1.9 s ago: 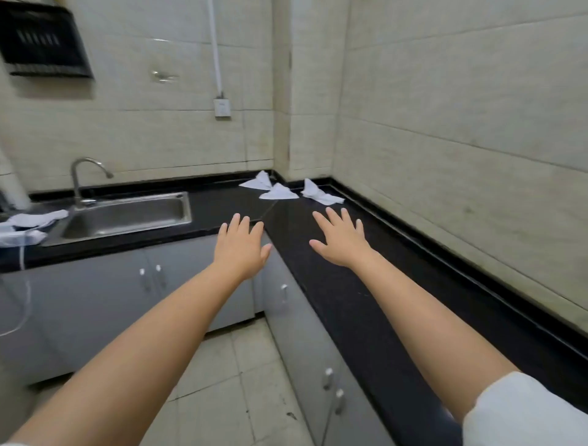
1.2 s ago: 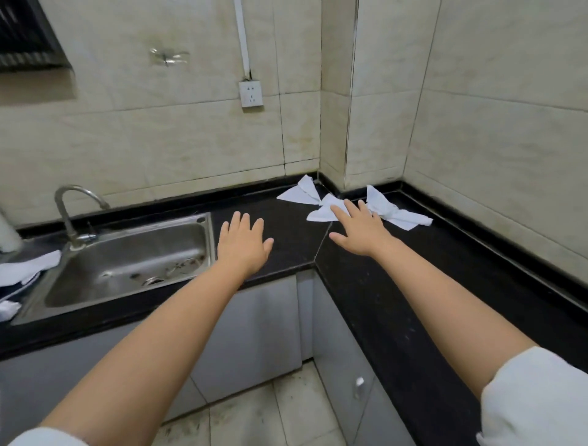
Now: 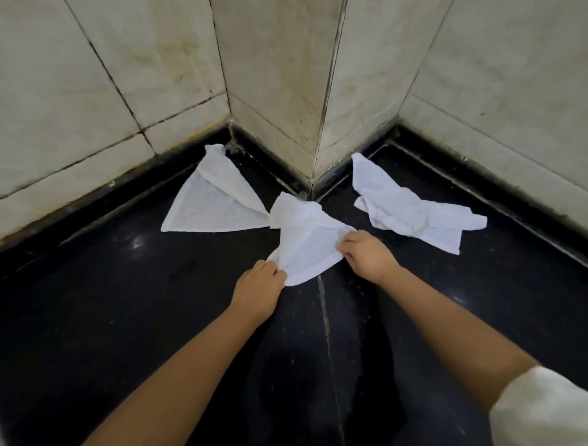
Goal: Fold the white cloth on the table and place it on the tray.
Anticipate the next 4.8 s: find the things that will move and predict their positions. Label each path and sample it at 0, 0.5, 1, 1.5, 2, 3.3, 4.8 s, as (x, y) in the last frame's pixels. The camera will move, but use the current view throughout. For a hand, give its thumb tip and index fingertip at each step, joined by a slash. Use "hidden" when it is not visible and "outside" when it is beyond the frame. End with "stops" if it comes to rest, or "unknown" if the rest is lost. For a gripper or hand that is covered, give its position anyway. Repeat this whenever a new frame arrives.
white cloth: (306, 241) (347, 255) outside outside outside outside outside
left hand: (272, 310)/(272, 297) (312, 247)/(312, 240) outside outside (546, 395)/(531, 389) outside (556, 418)/(552, 373)
right hand: (350, 254)/(345, 252) (404, 255)/(401, 255) outside outside outside outside outside

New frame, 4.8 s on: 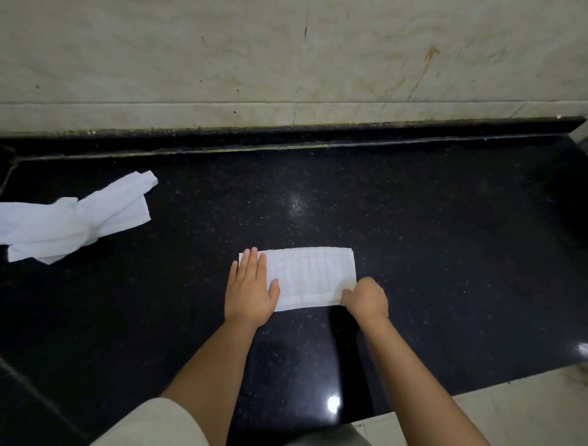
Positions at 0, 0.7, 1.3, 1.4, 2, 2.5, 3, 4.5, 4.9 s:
white cloth: (303, 278) (263, 273) (261, 280) (259, 281) (266, 280) (496, 340) outside outside outside
left hand: (274, 272)/(259, 245) (216, 293)/(194, 271) (216, 297)/(195, 270) (216, 296)/(195, 270) (263, 332)/(260, 310) (435, 315)/(450, 309) outside outside outside
right hand: (348, 290)/(356, 293) (259, 285)/(258, 288) (255, 322)/(250, 313) (266, 317)/(258, 301) (301, 307)/(290, 302) (502, 345)/(489, 322) outside outside outside

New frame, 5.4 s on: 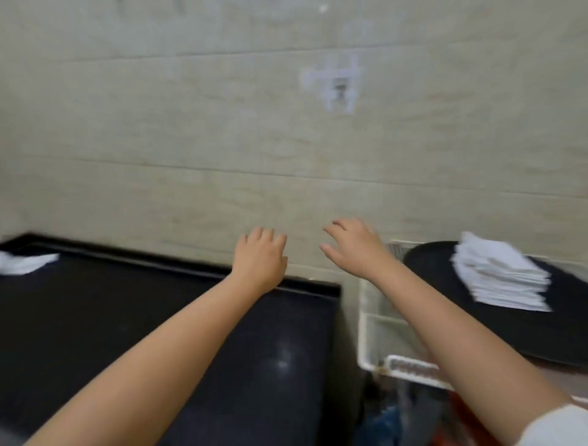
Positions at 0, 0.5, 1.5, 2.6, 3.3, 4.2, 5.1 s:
white cloth: (9, 264) (9, 264) (9, 264) (4, 271) (4, 261) (8, 358) (15, 363)
left hand: (286, 250)/(282, 231) outside outside outside outside outside (7, 313)/(15, 314)
right hand: (321, 241)/(324, 224) outside outside outside (2, 228)/(8, 231) (8, 348)/(5, 349) (32, 342)/(30, 345)

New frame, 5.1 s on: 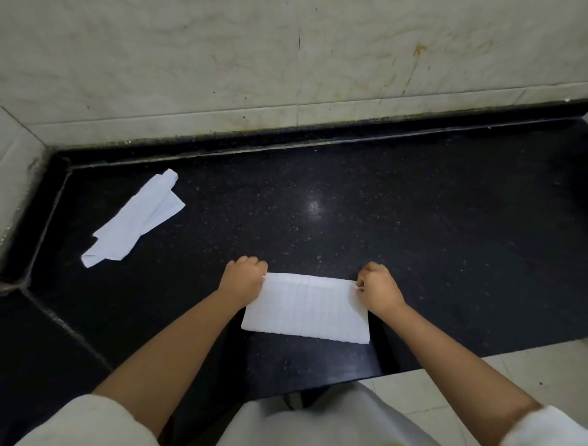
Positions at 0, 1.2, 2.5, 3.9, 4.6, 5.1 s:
white cloth: (308, 308) (302, 280) (272, 279) (258, 278) (283, 292) (550, 315)
left hand: (263, 269)/(263, 266) (248, 303)/(253, 301) (208, 308)/(193, 292) (203, 310)/(195, 284) (264, 325)/(269, 325) (545, 291)/(524, 280)
right hand: (368, 282)/(359, 285) (360, 298)/(355, 290) (259, 299)/(257, 301) (252, 310)/(242, 296) (310, 307)/(311, 318) (564, 315)/(547, 299)

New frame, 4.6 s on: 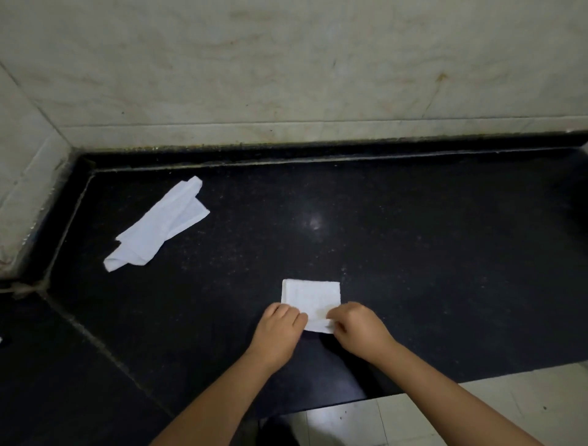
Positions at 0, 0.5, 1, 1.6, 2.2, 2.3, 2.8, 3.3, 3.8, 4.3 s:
white cloth: (311, 303) outside outside outside outside outside outside outside hidden hidden
left hand: (291, 336)/(295, 336) (579, 307)/(554, 296) outside outside outside outside outside outside outside outside
right hand: (339, 319)/(340, 329) outside/(577, 315) outside outside outside outside outside outside outside outside

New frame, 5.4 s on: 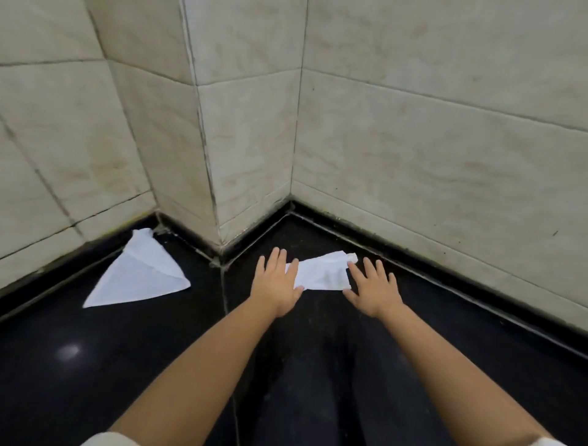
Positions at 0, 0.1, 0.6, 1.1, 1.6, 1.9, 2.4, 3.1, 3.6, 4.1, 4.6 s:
white cloth: (320, 272) (320, 272) (314, 274) (310, 276) (320, 273) (344, 283) (446, 327) (409, 444) (402, 438) (434, 391) (409, 420)
left hand: (302, 281)/(295, 252) (303, 285)/(298, 259) (297, 282)/(297, 267) (295, 285)/(296, 270) (306, 276)/(315, 265) (336, 263)/(333, 269) (384, 316)/(385, 317) (361, 374)/(362, 381) (363, 367)/(362, 359) (375, 339)/(376, 339) (331, 427)/(333, 419)
right hand: (344, 286)/(348, 258) (338, 290)/(343, 265) (336, 274)/(332, 256) (333, 264)/(329, 260) (346, 302)/(341, 296) (388, 287)/(385, 287) (515, 391)/(506, 390) outside (482, 444)/(472, 437) (527, 424)/(520, 416) outside

